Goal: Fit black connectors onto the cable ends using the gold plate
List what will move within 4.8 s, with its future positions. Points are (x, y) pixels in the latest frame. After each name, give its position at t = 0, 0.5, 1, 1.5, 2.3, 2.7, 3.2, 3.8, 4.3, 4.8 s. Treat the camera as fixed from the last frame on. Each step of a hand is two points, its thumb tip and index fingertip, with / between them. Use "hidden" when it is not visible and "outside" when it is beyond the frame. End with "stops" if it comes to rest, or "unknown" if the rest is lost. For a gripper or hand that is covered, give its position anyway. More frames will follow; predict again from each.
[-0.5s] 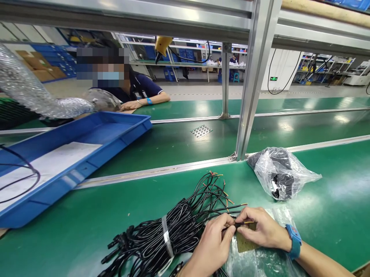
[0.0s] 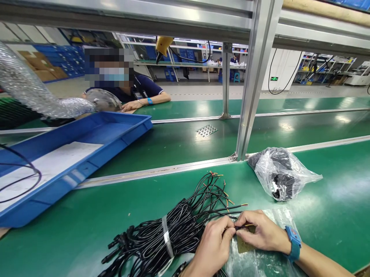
black cable with stripped wire ends: hidden (225, 212) (226, 207) (229, 209) (241, 229) (238, 230) (236, 232) (237, 231) (237, 233) (238, 236)
small black connector: hidden hidden hidden hidden (275, 182) (254, 207) hidden hidden hidden hidden
left hand: (230, 227)/(229, 238) (229, 233)/(232, 243) (220, 226)/(227, 218) (219, 221)/(226, 216) (233, 231)/(239, 236) (230, 233)/(234, 241) (225, 235)/(229, 244) (228, 232)/(226, 244) (228, 235)/(230, 244) (230, 237)/(231, 248)
right hand: (237, 234)/(236, 234) (274, 181)/(273, 182) (271, 186)/(272, 189) (272, 183)/(270, 186) (270, 181)/(269, 180) (255, 210)/(251, 210) (251, 229)/(247, 233) (249, 229)/(245, 233) (251, 224)/(250, 231) (252, 226)/(249, 232)

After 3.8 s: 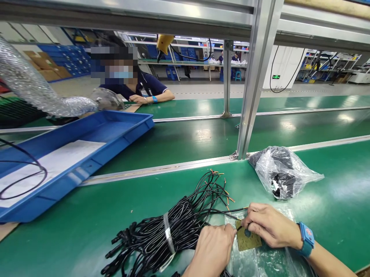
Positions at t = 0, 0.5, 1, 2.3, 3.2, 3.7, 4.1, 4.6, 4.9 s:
black cable with stripped wire ends: (238, 229) (237, 231) (238, 234) (236, 226) (232, 234) (232, 231) stops
small black connector: hidden hidden hidden hidden (249, 214) (246, 222) (244, 225) (241, 223) (239, 227)
left hand: (229, 230)/(227, 242) (228, 232)/(230, 241) (230, 235)/(232, 245) (232, 225)/(231, 239) (238, 229)/(240, 234) (237, 227)/(241, 237) (236, 226)/(239, 237) (230, 226)/(232, 234) (231, 228)/(234, 239)
right hand: (249, 227)/(245, 231) (251, 222)/(250, 229) (252, 224)/(249, 230) (254, 216)/(253, 225) (250, 214)/(243, 217) (248, 224)/(239, 225) (246, 229)/(236, 227) (244, 225)/(243, 225) (243, 230)/(241, 234)

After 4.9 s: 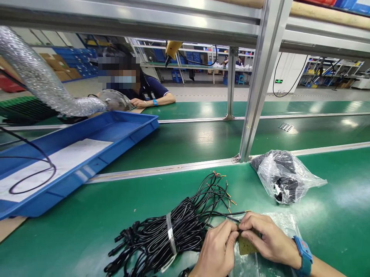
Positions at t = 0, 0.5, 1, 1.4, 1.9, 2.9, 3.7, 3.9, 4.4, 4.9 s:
black cable with stripped wire ends: (233, 232) (233, 227) (232, 228) (234, 226) (233, 228) (232, 229) (232, 227) (233, 227) (229, 263) (229, 263)
black cable with stripped wire ends: (223, 215) (223, 215) (223, 215) (223, 215) (223, 215) (223, 215) (223, 215) (223, 215) (231, 220) (242, 233)
small black connector: (240, 231) (239, 228) (237, 227) (241, 226) (239, 229) (239, 230) (240, 227) (239, 228) (235, 266) (235, 266)
left hand: (232, 231)/(235, 242) (231, 226)/(234, 238) (231, 228)/(235, 240) (235, 226)/(238, 233) (232, 227)/(233, 241) (231, 230)/(235, 237) (231, 227)/(232, 238) (230, 227)/(232, 237) (231, 239)/(236, 248) (234, 231)/(242, 236)
right hand: (245, 234)/(242, 237) (242, 229)/(242, 232) (242, 233)/(238, 238) (244, 231)/(242, 229) (241, 235)/(240, 238) (243, 234)/(244, 236) (245, 237)/(242, 221) (272, 190)/(270, 193) (272, 188)/(273, 192) (277, 183)/(274, 181)

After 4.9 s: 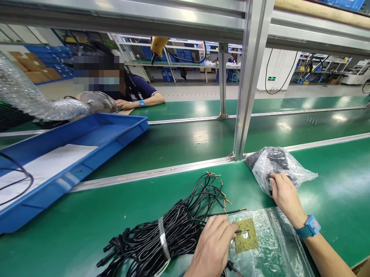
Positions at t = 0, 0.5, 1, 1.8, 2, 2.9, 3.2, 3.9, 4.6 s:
black cable with stripped wire ends: (236, 232) (235, 225) (233, 229) (234, 228) (234, 230) (235, 227) (239, 233) (231, 223) (228, 221)
small black connector: (270, 178) (243, 213) hidden hidden hidden (248, 203) (246, 207) (241, 216) (237, 218)
left hand: (229, 229)/(238, 233) (228, 229)/(233, 239) (223, 230)/(229, 237) (223, 231)/(229, 239) (223, 229)/(228, 239) (235, 226)/(240, 229) (244, 232)/(249, 232) (235, 220)/(239, 226) (229, 223)/(232, 226)
right hand: (272, 179)/(269, 178) (246, 218)/(243, 220) (241, 233)/(242, 236) (242, 229)/(242, 234) (245, 228)/(242, 233) (247, 204)/(245, 204) (245, 209)/(240, 206) (243, 219)/(241, 215) (240, 221)/(237, 220)

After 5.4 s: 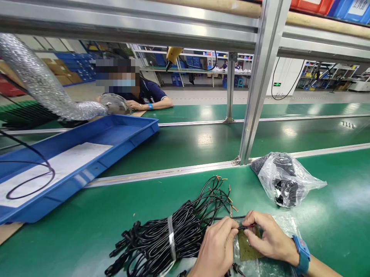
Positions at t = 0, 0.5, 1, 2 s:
right hand: (248, 232)/(247, 232) (244, 239)/(245, 241) (243, 235)/(243, 236) (243, 237)/(241, 238)

